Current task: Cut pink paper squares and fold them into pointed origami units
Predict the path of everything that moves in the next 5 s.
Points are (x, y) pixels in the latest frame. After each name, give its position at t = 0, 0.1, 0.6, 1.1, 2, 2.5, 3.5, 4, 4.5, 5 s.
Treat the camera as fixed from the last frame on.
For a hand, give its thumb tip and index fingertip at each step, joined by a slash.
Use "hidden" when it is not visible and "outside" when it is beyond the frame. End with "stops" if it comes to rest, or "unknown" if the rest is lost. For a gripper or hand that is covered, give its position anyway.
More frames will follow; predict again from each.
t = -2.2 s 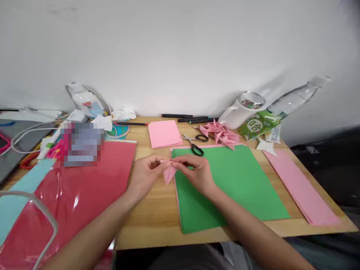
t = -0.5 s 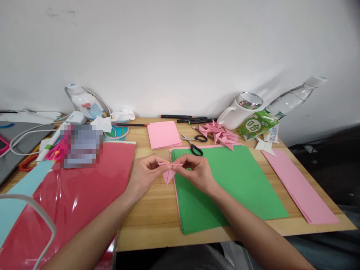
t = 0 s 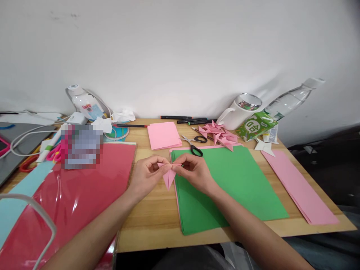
folded pink origami unit: (168, 175) (168, 176) (173, 171) (173, 177) (168, 175) (169, 173) (168, 165) (171, 158) (169, 157) (168, 158)
left hand: (174, 165)/(170, 169) (174, 167)/(171, 170) (175, 166)/(173, 161) (174, 165)/(171, 171) (172, 164)/(171, 164) (174, 164)/(171, 158) (171, 160)/(170, 156) (165, 152)/(171, 152) (172, 163)/(171, 161) (174, 164)/(171, 172)
right hand: (171, 167)/(174, 169) (171, 169)/(177, 171) (175, 166)/(179, 166) (173, 167)/(179, 170) (169, 170)/(174, 169) (171, 167)/(179, 173) (176, 159)/(174, 160) (179, 161)/(177, 159) (173, 164)/(174, 161) (172, 166)/(172, 163)

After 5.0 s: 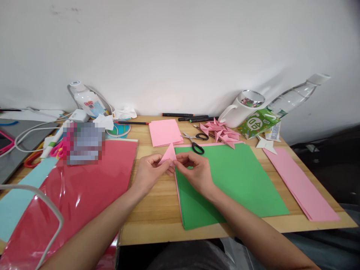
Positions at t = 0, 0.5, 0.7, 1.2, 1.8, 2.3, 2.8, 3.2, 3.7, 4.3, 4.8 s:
folded pink origami unit: (169, 154) (171, 156) (171, 157) (175, 161) (173, 158) (166, 154) (163, 158) (162, 160) (163, 162) stops
left hand: (176, 160)/(172, 168) (176, 161)/(175, 165) (177, 163)/(174, 169) (178, 167)/(176, 172) (177, 163)/(174, 170) (170, 157)/(168, 162) (173, 160)/(173, 159) (170, 160)/(169, 158) (170, 162)/(170, 159) (171, 162)/(170, 159) (170, 165)/(171, 160)
right hand: (173, 162)/(173, 160) (178, 160)/(175, 159) (175, 165)/(174, 163) (181, 157)/(177, 163) (180, 160)/(175, 156) (173, 164)/(172, 162) (173, 161)/(172, 159) (174, 162)/(174, 159) (177, 162)/(173, 164) stops

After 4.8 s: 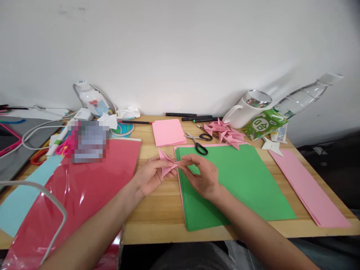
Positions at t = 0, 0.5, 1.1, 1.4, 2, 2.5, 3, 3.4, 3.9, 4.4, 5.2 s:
folded pink origami unit: (168, 164) (168, 155) (173, 158) (175, 159) (175, 160) (176, 163) (173, 156) (173, 158) (179, 153) (180, 158) (178, 167)
left hand: (174, 165)/(174, 160) (177, 160)/(173, 158) (181, 162)/(177, 166) (181, 162)/(176, 165) (181, 163)/(177, 167) (183, 163)/(178, 169) (178, 158)/(173, 165) (178, 158)/(173, 165) (176, 153)/(180, 161) (180, 159)/(179, 163) (182, 168)/(178, 169)
right hand: (180, 165)/(179, 159) (180, 161)/(177, 156) (179, 160)/(178, 164) (179, 159)/(177, 164) (178, 161)/(178, 167) (177, 162)/(177, 169) (177, 160)/(177, 162) (177, 160)/(178, 165) (180, 158)/(184, 158) (178, 162)/(183, 159) (177, 164)/(179, 166)

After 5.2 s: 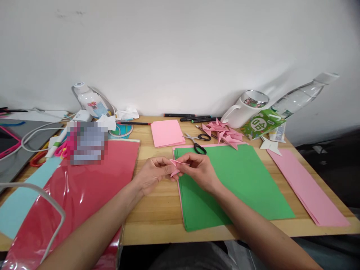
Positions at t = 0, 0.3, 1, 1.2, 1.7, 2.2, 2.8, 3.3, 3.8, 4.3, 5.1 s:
folded pink origami unit: (175, 168) (176, 164) (181, 157) (181, 157) (181, 158) (176, 162) (180, 158) (182, 157) (182, 157) (183, 157) (175, 160)
left hand: (180, 168)/(176, 169) (178, 166)/(174, 166) (177, 165)/(175, 170) (180, 165)/(175, 171) (181, 163)/(176, 171) (180, 162)/(177, 165) (177, 162)/(175, 161) (177, 162)/(177, 158) (175, 162)/(181, 158) (177, 163)/(182, 158) (179, 164)/(175, 155)
right hand: (175, 165)/(176, 167) (174, 171)/(173, 163) (178, 163)/(180, 160) (178, 163)/(180, 160) (177, 161)/(181, 159) (177, 160)/(180, 161) (177, 161)/(177, 156) (178, 161)/(178, 155) (179, 162)/(178, 156) (179, 161)/(179, 154) (177, 163)/(176, 158)

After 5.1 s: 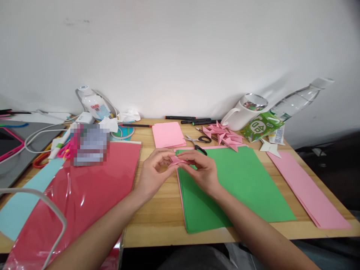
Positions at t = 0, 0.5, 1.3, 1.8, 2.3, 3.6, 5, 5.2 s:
left hand: (181, 166)/(176, 157) (180, 163)/(173, 160) (181, 163)/(177, 161) (180, 164)/(177, 162) (179, 165)/(177, 160) (184, 167)/(185, 175) (183, 165)/(182, 178) (183, 165)/(186, 173)
right hand: (179, 164)/(178, 159) (179, 169)/(174, 168) (182, 164)/(180, 164) (182, 164)/(181, 159) (183, 164)/(180, 160) (180, 164)/(181, 162) (182, 164)/(183, 160) (184, 158)/(180, 152)

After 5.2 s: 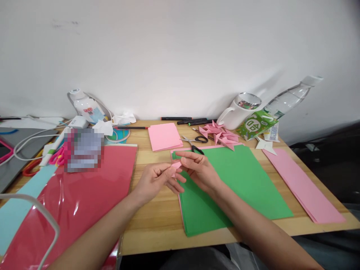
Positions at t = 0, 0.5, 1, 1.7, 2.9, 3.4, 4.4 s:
folded pink origami unit: (177, 166) (176, 164) (178, 167) (180, 161) (175, 168) (175, 171) (203, 139)
left hand: (180, 168)/(183, 175) (176, 164)/(182, 171) (180, 169)/(181, 176) (179, 171)/(185, 168) (175, 173)/(175, 181) (176, 177)/(181, 181) (161, 162)/(165, 155)
right hand: (181, 160)/(176, 154) (179, 159)/(180, 155) (175, 165)/(177, 161) (181, 156)/(183, 155) (175, 172)/(173, 166) (175, 173)/(177, 176) (202, 137)/(200, 139)

